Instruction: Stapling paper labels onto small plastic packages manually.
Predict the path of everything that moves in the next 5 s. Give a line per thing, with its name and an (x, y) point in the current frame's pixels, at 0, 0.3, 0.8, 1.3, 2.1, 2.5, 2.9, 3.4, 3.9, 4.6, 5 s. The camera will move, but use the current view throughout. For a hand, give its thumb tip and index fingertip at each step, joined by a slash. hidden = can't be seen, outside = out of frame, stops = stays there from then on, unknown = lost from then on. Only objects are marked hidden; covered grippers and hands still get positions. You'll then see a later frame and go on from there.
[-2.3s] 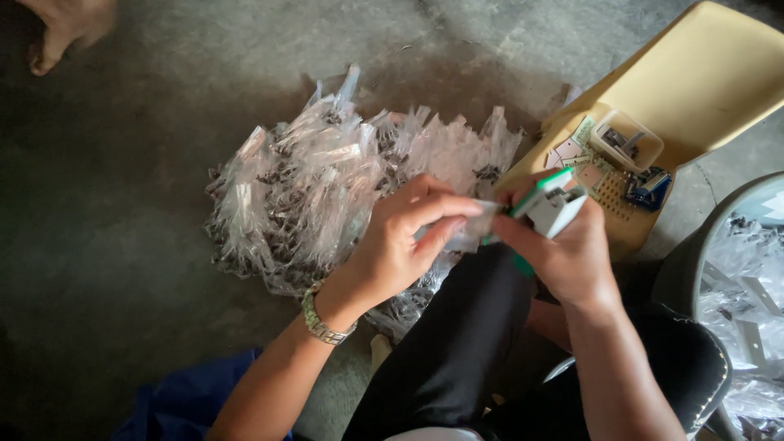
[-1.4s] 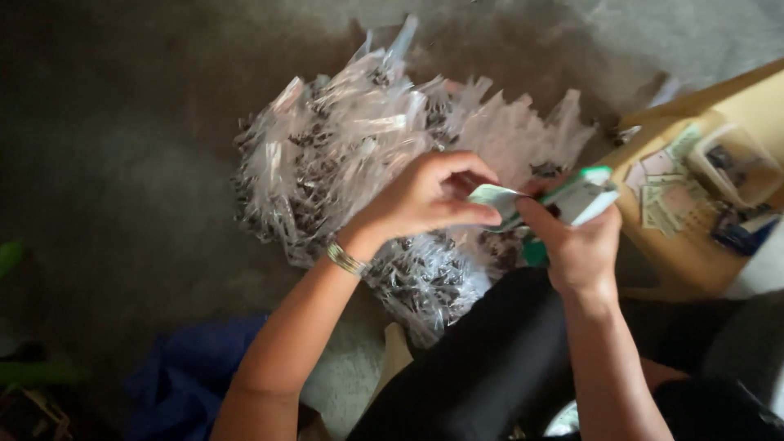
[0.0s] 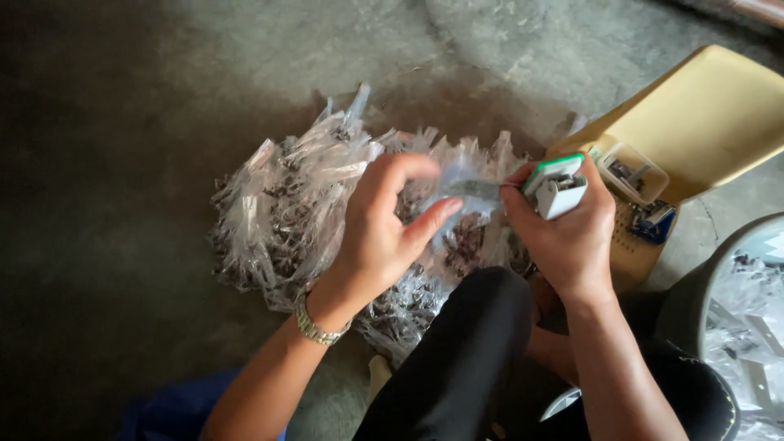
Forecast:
green and white stapler: (555, 189) (547, 196) (540, 216) (511, 186) (457, 228) (474, 227) (480, 231) (452, 216) (520, 199) (530, 203) (515, 202)
labeled bundle of clear plastic packets: (467, 194) (476, 218) (450, 216) (465, 245) (400, 228) (417, 221) (426, 226) (396, 221) (433, 205) (444, 218) (421, 221)
small clear plastic packet: hidden hidden hidden hidden hidden (299, 203) (299, 220) (358, 178) (418, 184) (446, 215) hidden
left hand: (459, 201)/(439, 166) (465, 209)/(486, 204) (450, 213)/(427, 175) (471, 233)/(457, 229) (389, 225)/(379, 210) (306, 222)/(307, 221) (311, 245)/(309, 246) (367, 187)/(355, 186) (422, 200)/(397, 139) (448, 259)/(458, 200) (434, 213)/(420, 196)
right hand: (498, 192)/(521, 180) (493, 204)/(511, 195) (475, 211)/(506, 210) (505, 152)/(505, 176) (420, 237)/(437, 223) (452, 225)/(465, 206) (458, 232)/(472, 218) (415, 227)/(435, 212) (468, 203)/(501, 183) (484, 217)/(503, 191) (465, 193)/(488, 185)

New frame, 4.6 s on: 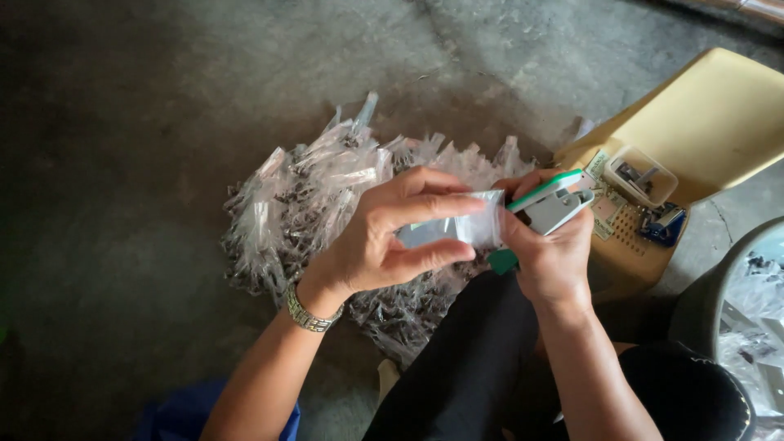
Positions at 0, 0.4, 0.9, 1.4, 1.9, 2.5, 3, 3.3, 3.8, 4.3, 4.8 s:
green and white stapler: (546, 208) (532, 208) (555, 182) (522, 190) (503, 201) (525, 239) (503, 245) (505, 248) (511, 264) (513, 275) outside
labeled bundle of clear plastic packets: (463, 223) (440, 227) (449, 240) (465, 249) (471, 257) (461, 245) (461, 253) (465, 250) (458, 201) (483, 289) outside
left hand: (470, 262)/(480, 205) (452, 218)/(438, 202) (456, 220)/(449, 214) (470, 234)/(455, 230) (473, 248)/(461, 242) (477, 271)/(439, 194) (446, 241)/(435, 198) (456, 256)/(449, 223) (384, 188)/(409, 171) (493, 291)/(512, 258) (459, 304)/(470, 284)
right hand: (500, 222)/(520, 197) (482, 199)/(505, 191) (592, 148)/(541, 163) (526, 145)/(521, 186) (503, 160)/(502, 190) (479, 242)/(505, 233) (471, 250)/(497, 243) (482, 256)/(505, 247) (476, 266)/(492, 262) (508, 289)/(519, 263) outside

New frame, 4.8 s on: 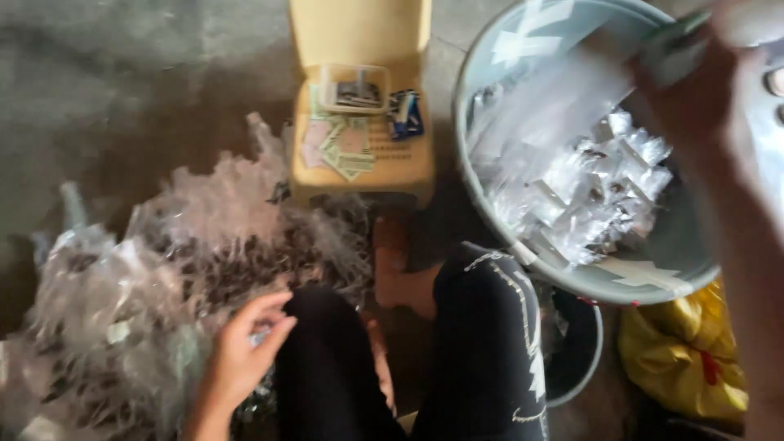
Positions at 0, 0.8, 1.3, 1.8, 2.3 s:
green and white stapler: (676, 47) (647, 240) (566, 183) (336, 229) (280, 257)
green printed paper label: (354, 162) (354, 162) (361, 172) (308, 187) (207, 313)
left hand: (288, 328)/(286, 300) (331, 176)/(335, 151) (360, 177)/(361, 173) (324, 202)/(316, 204) (222, 315)/(212, 317)
right hand: (637, 62)/(666, 40) (664, 205)/(657, 200) (593, 145)/(576, 142) (333, 228)/(335, 210) (265, 292)/(260, 266)

